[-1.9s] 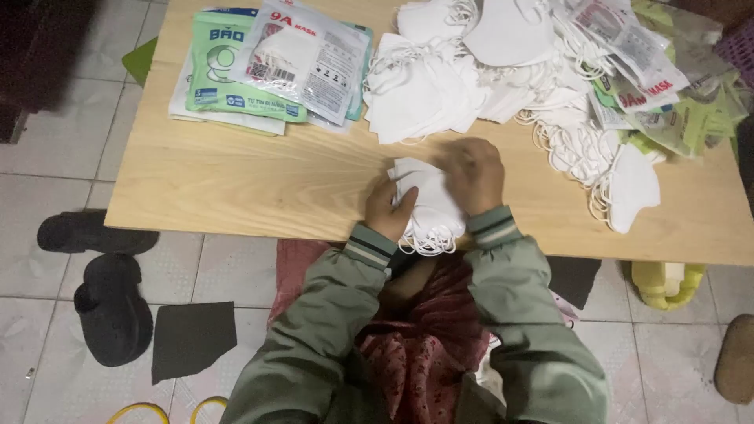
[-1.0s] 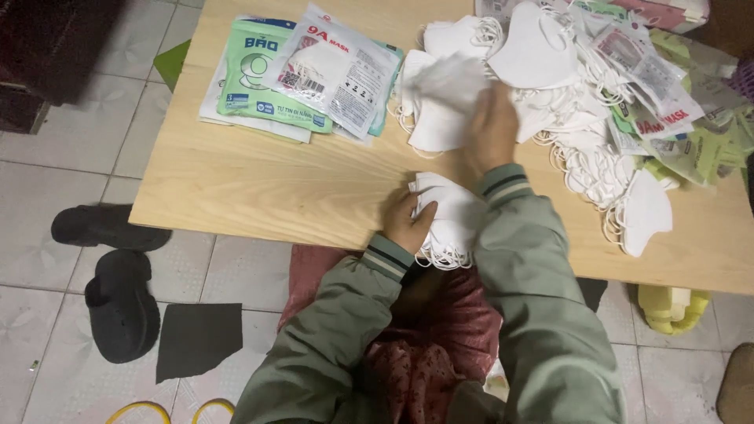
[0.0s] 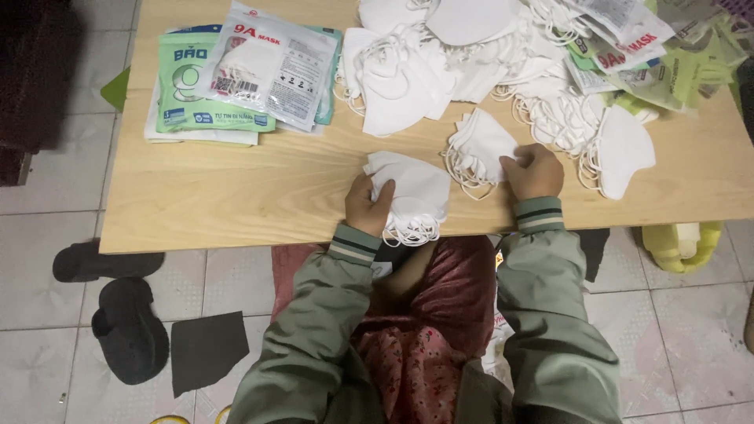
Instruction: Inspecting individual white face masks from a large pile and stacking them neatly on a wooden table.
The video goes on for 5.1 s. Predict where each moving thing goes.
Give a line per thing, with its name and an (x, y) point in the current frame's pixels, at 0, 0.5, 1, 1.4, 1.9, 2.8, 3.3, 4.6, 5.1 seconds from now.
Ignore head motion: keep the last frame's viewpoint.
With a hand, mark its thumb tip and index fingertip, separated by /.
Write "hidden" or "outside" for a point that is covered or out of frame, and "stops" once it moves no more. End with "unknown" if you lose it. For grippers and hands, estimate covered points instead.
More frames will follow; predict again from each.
stack of white masks: (410, 193) (410, 194) (409, 194) (408, 195) (410, 197) (419, 164) (406, 147) (415, 169) (467, 164)
stack of white masks: hidden hidden hidden hidden hidden hidden hidden (346, 200) (388, 203)
white face mask: hidden (487, 144) (490, 143) (485, 159) (412, 187) hidden hidden hidden hidden
white face mask: hidden hidden hidden hidden (488, 140) (518, 143) (467, 187) (349, 195) (390, 197)
left hand: (388, 181)/(386, 174) (387, 180)/(384, 174) (387, 179)/(383, 169) (386, 183)/(371, 154) (389, 181)/(383, 177) (390, 153)/(392, 158) (372, 185)/(372, 178) (321, 197)/(282, 174) (363, 193)/(366, 177)
right hand: (505, 157)/(518, 152) (508, 160)/(524, 151) (525, 156)/(530, 143) (522, 165)/(520, 160) (463, 164)/(468, 157) (530, 161)/(527, 162) (487, 190)/(499, 184) (425, 168)/(469, 125) (491, 156)/(514, 133)

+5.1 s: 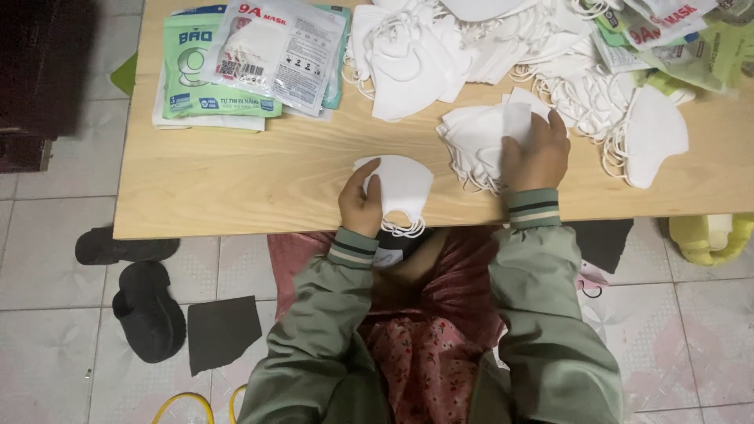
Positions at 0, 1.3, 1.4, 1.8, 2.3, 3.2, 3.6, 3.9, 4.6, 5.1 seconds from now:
white face mask: hidden hidden (482, 134) (485, 134) (470, 134) (410, 178) hidden hidden hidden hidden
white face mask: hidden hidden hidden hidden hidden (485, 139) (415, 176) (411, 179) (411, 177) hidden
white face mask: hidden hidden hidden hidden hidden hidden hidden (481, 137) (486, 140) (413, 181)
right hand: (507, 139)/(533, 115) (498, 151)/(532, 131) (497, 152)/(529, 130) (523, 143)/(538, 126) (512, 146)/(517, 141) (520, 151)/(533, 137) (447, 182)/(451, 176) (511, 149)/(519, 141) (521, 154)/(530, 150) (511, 140)/(529, 128)

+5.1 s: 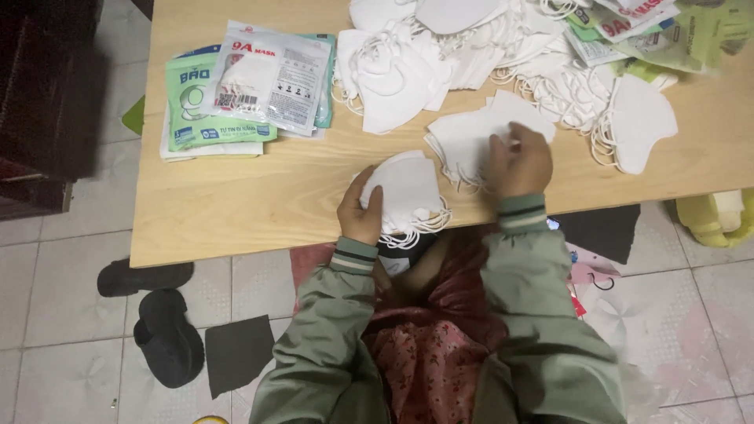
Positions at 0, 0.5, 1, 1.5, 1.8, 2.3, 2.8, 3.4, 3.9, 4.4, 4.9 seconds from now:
white face mask: (469, 138) (478, 129) (411, 187) (410, 188) (409, 187) hidden hidden hidden hidden hidden hidden
white face mask: hidden hidden hidden (470, 137) (488, 129) (409, 187) (409, 185) hidden hidden hidden hidden
white face mask: hidden hidden hidden hidden hidden hidden hidden hidden (469, 138) (480, 134) (413, 186)
left hand: (376, 188)/(370, 170) (376, 187)/(380, 177) (381, 186)/(377, 175) (379, 189)/(383, 179) (379, 190)/(382, 179) (380, 187)/(378, 179) (380, 188)/(385, 178) stops
right hand: (497, 138)/(514, 124) (497, 139)/(514, 131) (435, 185)/(445, 175) (494, 149)/(519, 126) (514, 138)/(519, 132) (467, 154)/(474, 150) (499, 143)/(515, 122) (461, 161)/(471, 154) (497, 145)/(515, 124) (518, 135)/(523, 132) (462, 163)/(465, 160)

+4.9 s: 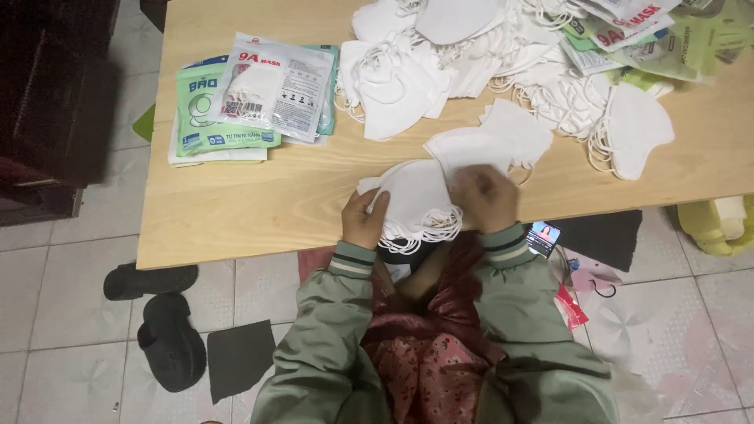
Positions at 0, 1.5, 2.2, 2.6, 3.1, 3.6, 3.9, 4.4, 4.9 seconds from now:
white face mask: hidden hidden hidden hidden (465, 146) (418, 184) (415, 184) (414, 184) hidden
right hand: (462, 170)/(465, 167) (490, 158)/(524, 136) (496, 155)/(507, 148) (525, 152)/(526, 145) (502, 150)/(508, 150) (447, 177)/(454, 184) (490, 146)/(509, 133) (484, 152)/(512, 131) (486, 152)/(493, 151)

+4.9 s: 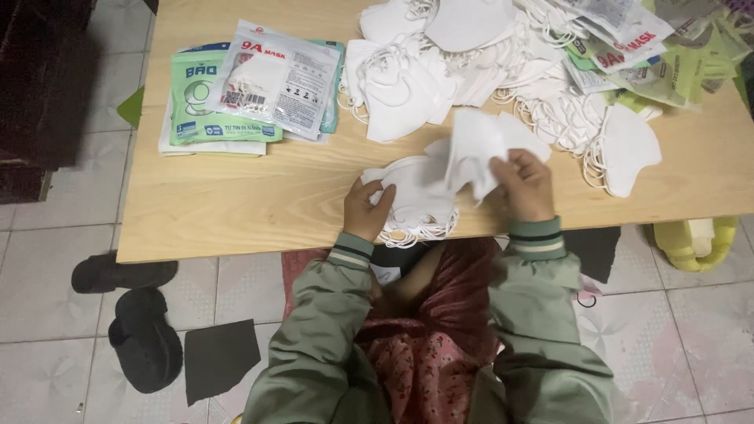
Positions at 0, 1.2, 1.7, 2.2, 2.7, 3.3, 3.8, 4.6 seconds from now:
stack of white masks: (413, 198) (413, 201) (416, 197) (420, 196) (466, 154) stops
thin stack of white masks: hidden hidden hidden (361, 174) (379, 186) (398, 193) stops
white face mask: hidden (456, 160) (412, 187) hidden hidden hidden hidden hidden
white face mask: hidden hidden hidden hidden hidden (466, 147) (466, 153) (401, 194)
left hand: (391, 184)/(388, 190) (385, 182)/(389, 190) (388, 185)/(380, 169) (330, 174)/(336, 159) (348, 177)/(353, 165) (371, 183)/(368, 172) (362, 181)/(364, 174) (371, 182)/(370, 171)
right hand: (494, 160)/(500, 160) (488, 165)/(494, 176) (441, 184)/(442, 180) (393, 231)/(414, 185) (451, 187)/(464, 149) (484, 151)/(510, 124) (502, 139)/(508, 135) (485, 156)/(510, 133)

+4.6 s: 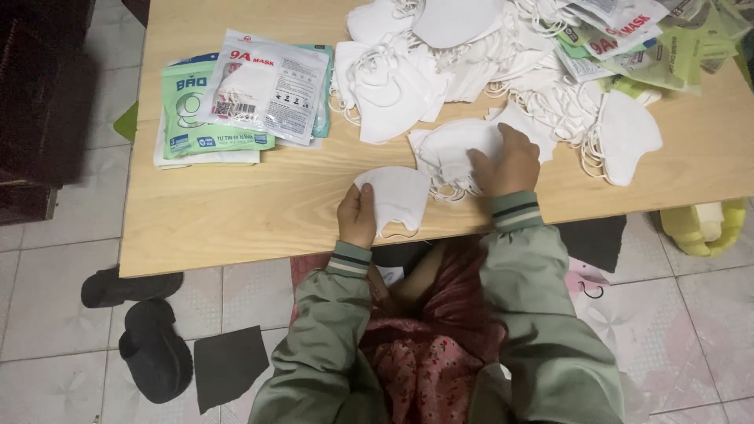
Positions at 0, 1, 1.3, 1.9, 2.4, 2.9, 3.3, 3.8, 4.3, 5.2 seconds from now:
white face mask: hidden hidden (452, 145) (460, 141) (393, 189) (396, 189) (395, 189) hidden hidden hidden
white face mask: hidden hidden hidden hidden hidden (456, 146) (458, 147) (403, 187) (401, 189) hidden
white face mask: hidden hidden hidden hidden hidden hidden hidden hidden (458, 145) (399, 190)
left hand: (364, 184)/(364, 173) (363, 184)/(366, 176) (368, 188)/(364, 176) (368, 193)/(366, 176) (367, 192)/(358, 171) (370, 193)/(372, 179) (370, 193)/(372, 179) (367, 185)/(369, 177) (371, 190)/(372, 190) (371, 189)/(373, 183)
right hand: (478, 151)/(502, 126) (421, 178)/(430, 172) (468, 145)/(482, 134) (484, 144)/(492, 136) (463, 160)/(470, 150) (482, 159)/(498, 138) (505, 153)/(504, 150) (429, 194)/(431, 185) (477, 161)/(499, 144) (424, 189)/(431, 181)

